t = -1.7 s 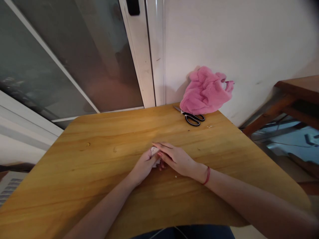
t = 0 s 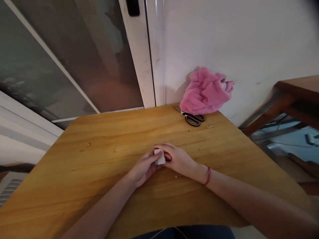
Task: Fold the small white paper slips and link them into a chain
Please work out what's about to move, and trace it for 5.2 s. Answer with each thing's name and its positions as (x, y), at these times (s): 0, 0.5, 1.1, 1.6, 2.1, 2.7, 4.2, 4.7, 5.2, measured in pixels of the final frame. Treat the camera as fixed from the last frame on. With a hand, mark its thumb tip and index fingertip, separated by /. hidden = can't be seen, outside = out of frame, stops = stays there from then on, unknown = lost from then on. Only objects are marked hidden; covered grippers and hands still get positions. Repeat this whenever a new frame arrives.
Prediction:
stack of small white paper slips: (160, 157) (159, 153) (160, 146) (160, 151) (160, 154) (160, 158) (162, 153) (166, 146) (173, 138)
left hand: (163, 152)/(167, 152) (160, 151)/(163, 145) (157, 148)/(159, 140) (157, 147)/(157, 153) (159, 148)/(159, 149) (158, 149)/(159, 152) (156, 147)/(158, 148) (155, 146)/(155, 145) (163, 153)/(161, 154)
right hand: (161, 162)/(153, 147) (161, 151)/(163, 142) (161, 148)/(160, 151) (161, 150)/(163, 158) (161, 150)/(164, 157) (162, 150)/(163, 157) (163, 146)/(166, 155) (168, 141)/(170, 149) (176, 134)/(177, 142)

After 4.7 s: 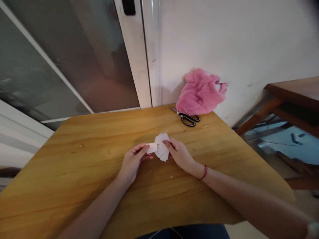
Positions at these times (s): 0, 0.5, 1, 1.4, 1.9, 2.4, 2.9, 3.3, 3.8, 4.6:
stack of small white paper slips: (162, 146) (169, 138) (168, 140) (163, 145) (160, 149) (159, 149) (164, 142) (167, 138) (160, 148) (161, 145)
left hand: (151, 147)/(151, 145) (159, 153)/(157, 155) (156, 151)/(153, 151) (157, 151)/(153, 152) (156, 150)/(157, 152) (158, 152)/(155, 151) (149, 145)/(146, 147) (158, 151)/(153, 156) (155, 149)/(151, 154) (154, 148)/(150, 154)
right hand: (164, 141)/(166, 149) (172, 134)/(173, 142) (171, 136)/(171, 142) (167, 141)/(165, 145) (163, 144)/(164, 150) (162, 145)/(165, 152) (167, 139)/(168, 145) (170, 136)/(170, 142) (165, 144)/(165, 148) (166, 141)/(167, 146)

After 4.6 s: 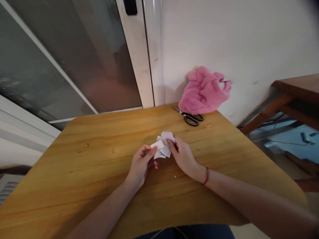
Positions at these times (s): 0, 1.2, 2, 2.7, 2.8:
stack of small white paper slips: (163, 145) (164, 147) (164, 146) (160, 149) (159, 150)
left hand: (157, 148)/(152, 153) (159, 150)/(161, 150) (162, 152)/(160, 147) (158, 151)/(157, 144) (157, 150)/(156, 142)
right hand: (169, 140)/(170, 146) (167, 142)/(169, 147) (167, 143)/(169, 148) (163, 148)/(166, 153) (163, 148)/(166, 153)

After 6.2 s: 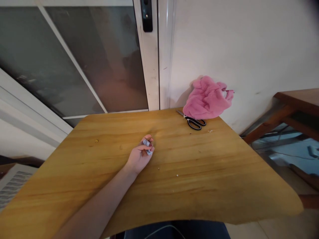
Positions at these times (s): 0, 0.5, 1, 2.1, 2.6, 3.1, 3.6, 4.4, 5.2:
stack of small white paper slips: (148, 146) (144, 149) (149, 154) (159, 158) (166, 159) (165, 162) (165, 158) (164, 148) (164, 148)
left hand: (149, 148)/(148, 137) (149, 144)/(149, 137) (154, 143)/(159, 142) (170, 155)/(167, 149) (167, 154)/(169, 150) (164, 152)/(168, 149) (159, 159)/(164, 148) (162, 150)/(159, 144) (162, 150)/(166, 143)

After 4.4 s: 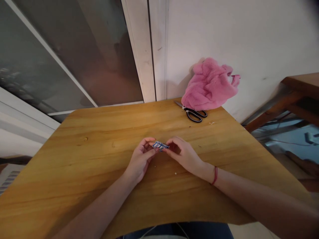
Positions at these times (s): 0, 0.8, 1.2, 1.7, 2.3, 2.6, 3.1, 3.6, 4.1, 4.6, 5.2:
left hand: (158, 148)/(154, 141) (158, 148)/(163, 140) (159, 149)/(161, 134) (157, 148)/(158, 133) (160, 150)/(156, 135) (161, 151)/(155, 135) (161, 151)/(154, 135) (162, 152)/(156, 136) (158, 147)/(159, 144) (159, 146)/(160, 136) (159, 146)/(160, 138)
right hand: (165, 150)/(165, 147) (166, 147)/(166, 144) (164, 147)/(165, 145) (164, 147)/(163, 145) (165, 146)/(163, 144) (165, 146)/(163, 144) (165, 147)/(163, 144) (164, 147)/(163, 143) (165, 145)/(163, 144) (164, 142)/(165, 146) (163, 147)/(160, 140)

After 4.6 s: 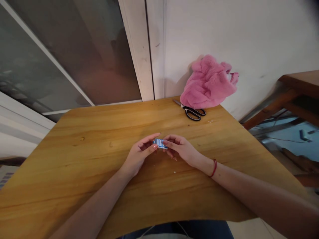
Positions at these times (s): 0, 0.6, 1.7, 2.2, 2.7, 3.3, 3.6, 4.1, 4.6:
left hand: (157, 145)/(159, 135) (158, 145)/(159, 137) (154, 142)/(157, 137) (155, 144)/(155, 144) (154, 145)/(154, 146) (151, 142)/(151, 142) (151, 141)/(150, 142) (153, 141)/(150, 137) (147, 137)/(147, 137)
right hand: (163, 141)/(164, 145) (162, 146)/(159, 139) (164, 145)/(166, 150) (164, 149)/(165, 153) (163, 149)/(163, 150) (163, 149)/(163, 150) (163, 148)/(164, 151) (165, 148)/(167, 152) (164, 149)/(168, 155)

